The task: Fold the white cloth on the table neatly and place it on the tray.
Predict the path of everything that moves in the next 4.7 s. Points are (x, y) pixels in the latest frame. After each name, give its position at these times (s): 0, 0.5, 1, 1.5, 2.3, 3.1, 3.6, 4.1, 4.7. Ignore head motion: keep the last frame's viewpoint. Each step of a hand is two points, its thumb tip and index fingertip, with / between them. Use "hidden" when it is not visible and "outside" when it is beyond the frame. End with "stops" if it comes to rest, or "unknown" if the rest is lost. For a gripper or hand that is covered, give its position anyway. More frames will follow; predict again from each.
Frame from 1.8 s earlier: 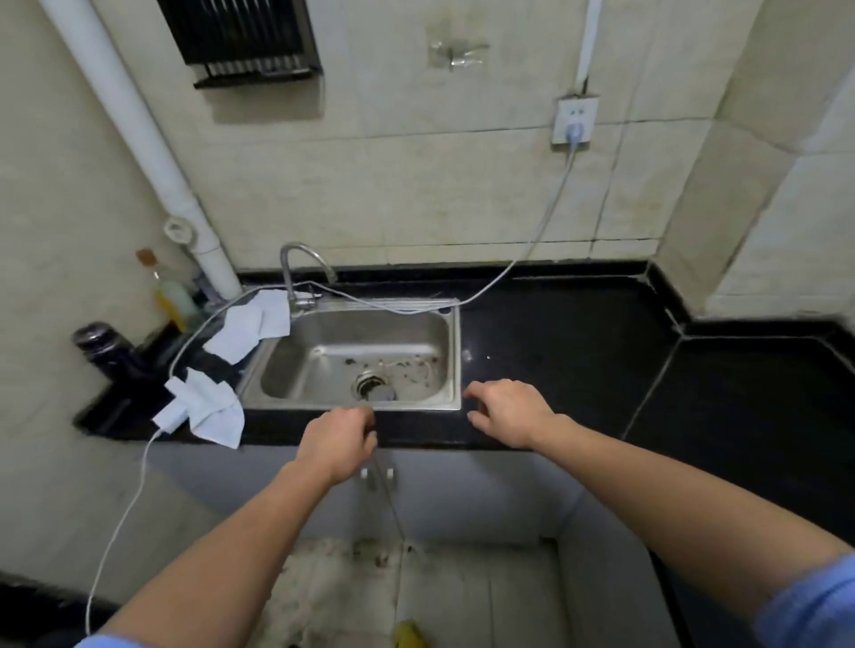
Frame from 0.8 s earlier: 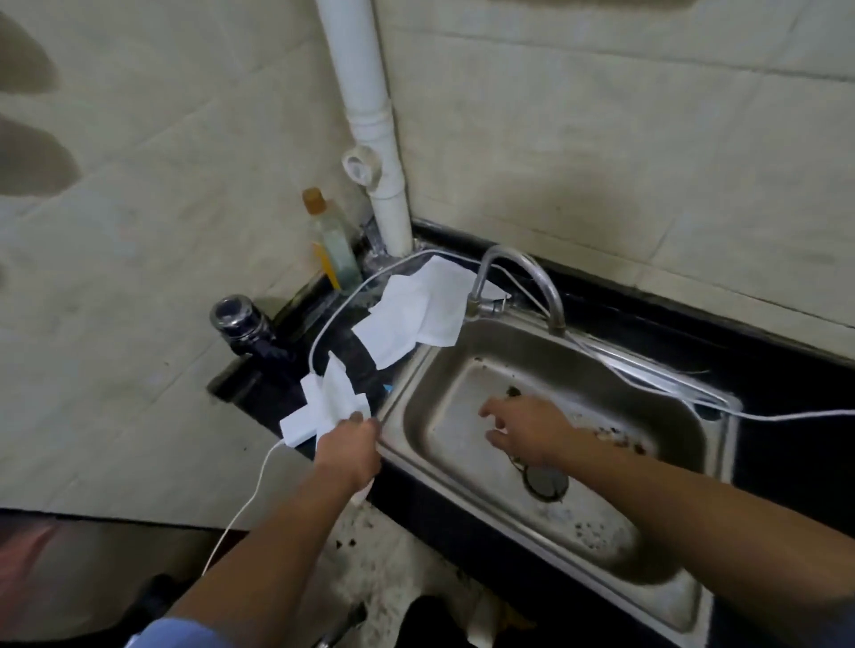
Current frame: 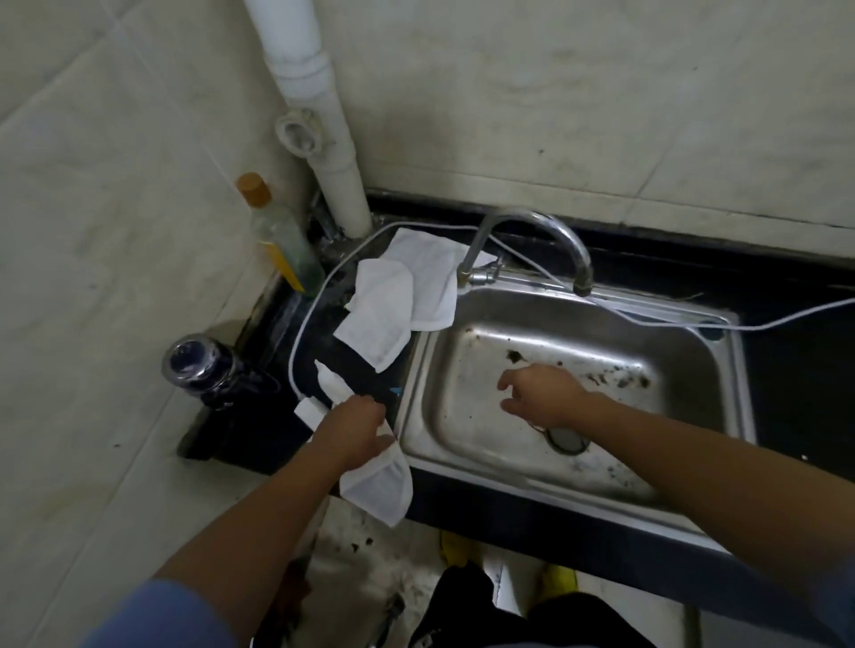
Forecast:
white cloth: (370, 454) (426, 432) (817, 504) outside (820, 476) outside outside outside outside
left hand: (389, 430)/(376, 423) (498, 404)/(504, 397) outside outside outside outside outside outside outside
right hand: (500, 399)/(497, 382) (633, 458)/(625, 433) outside outside outside outside outside outside outside

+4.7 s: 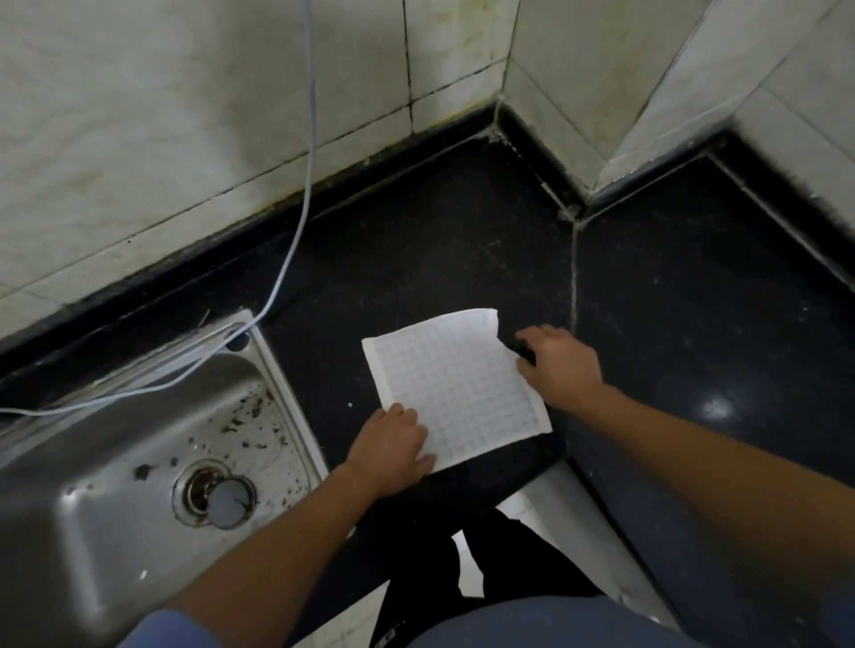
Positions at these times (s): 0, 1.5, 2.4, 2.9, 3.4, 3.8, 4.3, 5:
white cloth: (454, 387) (455, 390) (458, 373) (456, 374) (456, 375) (417, 374) (403, 378) (420, 377)
left hand: (433, 448)/(416, 441) (412, 497)/(421, 481) (386, 344)/(381, 341) (390, 406)/(382, 410) (395, 394)/(399, 366) (352, 407)/(352, 387) (358, 409)/(356, 384) (390, 400)/(389, 367)
right hand: (519, 354)/(519, 330) (539, 445)/(539, 437) (516, 346)/(536, 350) (532, 390)/(539, 395) (511, 362)/(518, 364) (422, 357)/(432, 349) (405, 365)/(411, 344) (468, 422)/(463, 409)

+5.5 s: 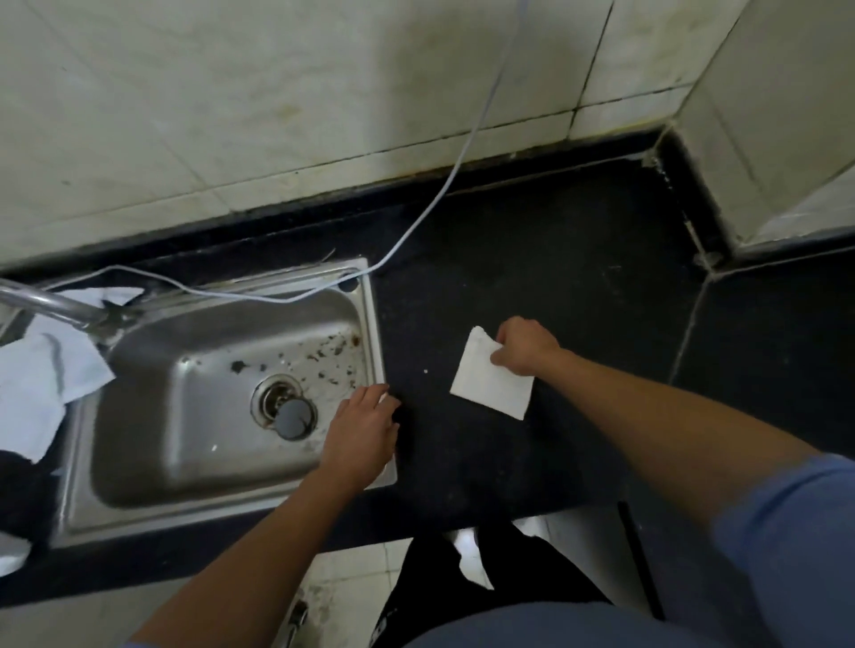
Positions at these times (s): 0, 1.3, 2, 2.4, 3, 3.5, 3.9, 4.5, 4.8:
left hand: (390, 434)/(395, 412) outside unknown

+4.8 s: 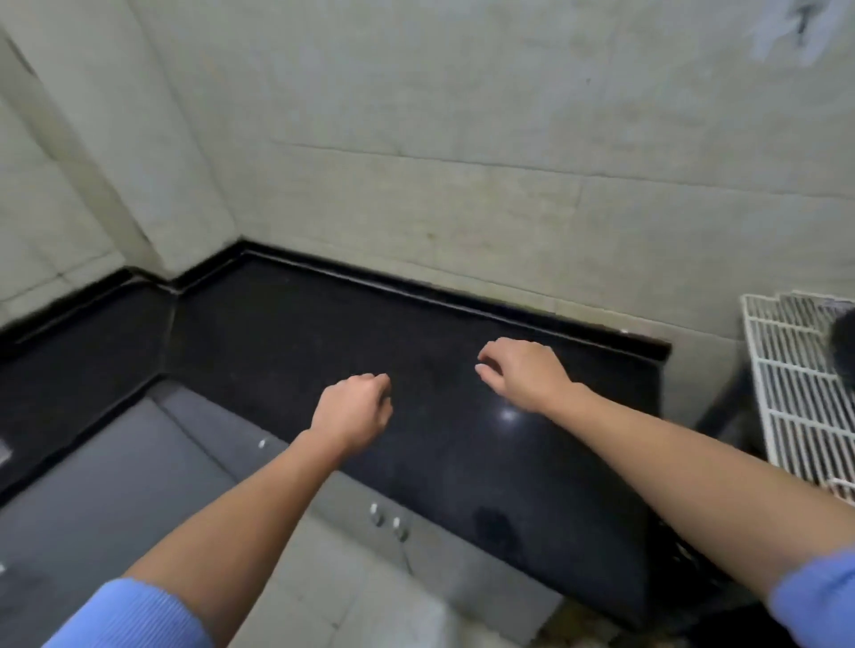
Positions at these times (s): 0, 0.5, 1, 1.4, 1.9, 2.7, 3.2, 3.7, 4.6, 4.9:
white cloth: hidden outside outside outside outside outside outside outside (42, 368) (56, 382)
left hand: (387, 396)/(383, 397) (128, 450)/(127, 447) outside outside outside outside outside outside (17, 382)/(26, 375) (16, 413)/(26, 402)
right hand: (477, 363)/(479, 357) (222, 385)/(229, 380) (10, 423)/(11, 422) outside outside outside outside outside (87, 370)/(97, 370) (88, 359)/(92, 353)

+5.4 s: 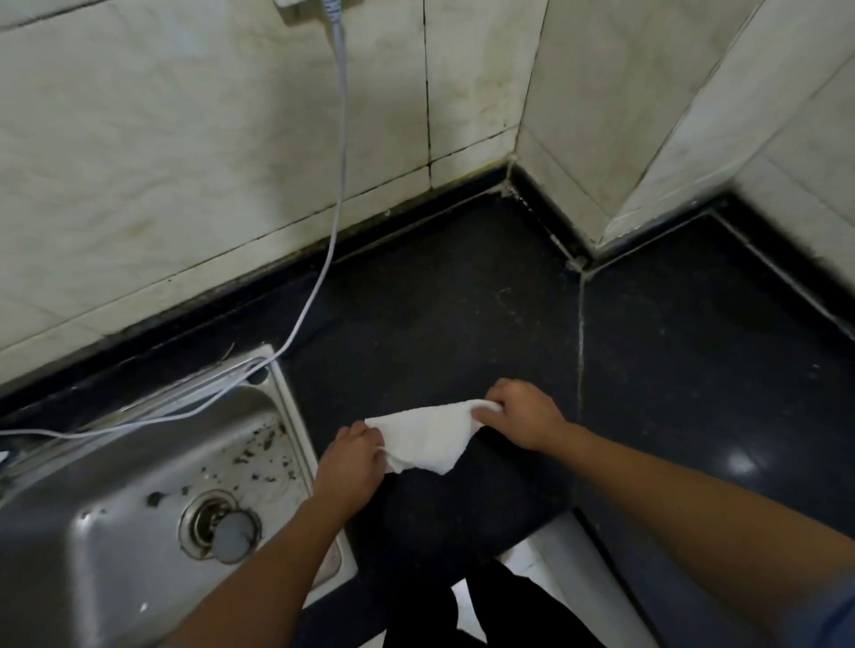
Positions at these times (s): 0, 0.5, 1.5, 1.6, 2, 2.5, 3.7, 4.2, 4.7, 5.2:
white cloth: (429, 434) (449, 448) (428, 432) (430, 435) (439, 426) (439, 423) (448, 439) (447, 414) (441, 411) (445, 418)
left hand: (379, 451)/(382, 450) (379, 442)/(378, 457) (357, 385)/(346, 381) (388, 425)/(386, 419) (403, 471)/(406, 455) (383, 515)/(388, 500) (396, 504)/(398, 508) (380, 398)/(377, 399) (413, 429)/(417, 425) (378, 460)/(380, 449)
right hand: (475, 410)/(492, 421) (495, 377)/(500, 396) (461, 420)/(457, 403) (458, 416)/(462, 412) (471, 352)/(474, 353) (455, 367)/(459, 369) (522, 472)/(532, 478) (494, 379)/(504, 379) (480, 409)/(475, 400) (514, 408)/(522, 409)

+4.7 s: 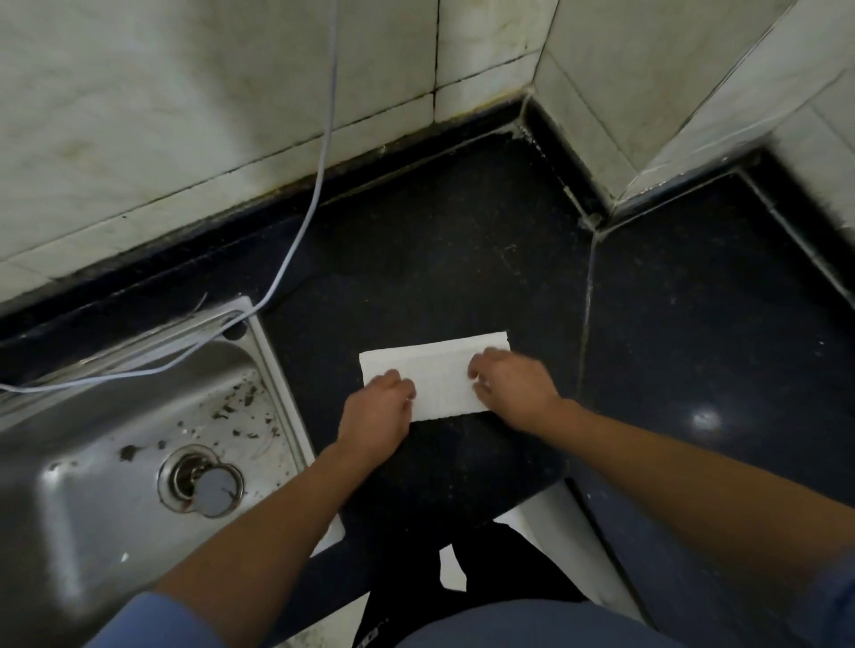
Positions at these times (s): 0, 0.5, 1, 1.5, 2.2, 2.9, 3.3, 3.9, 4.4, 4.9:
white cloth: (436, 378) (440, 385) (441, 385) (391, 391) (401, 389) (402, 392) (389, 412) outside outside hidden
left hand: (406, 396)/(410, 391) (367, 426)/(369, 415) (379, 415)/(383, 374) (315, 432)/(317, 408) (376, 415)/(379, 377) (327, 432)/(322, 401) (244, 493)/(244, 452) (438, 594)/(439, 560) outside unknown
right hand: (477, 378)/(472, 367) (514, 378)/(521, 379) (493, 375)/(496, 370) (376, 389)/(385, 371) (434, 391)/(420, 357) (397, 368)/(397, 339) (379, 403)/(385, 387) (615, 639)/(646, 629) outside unknown

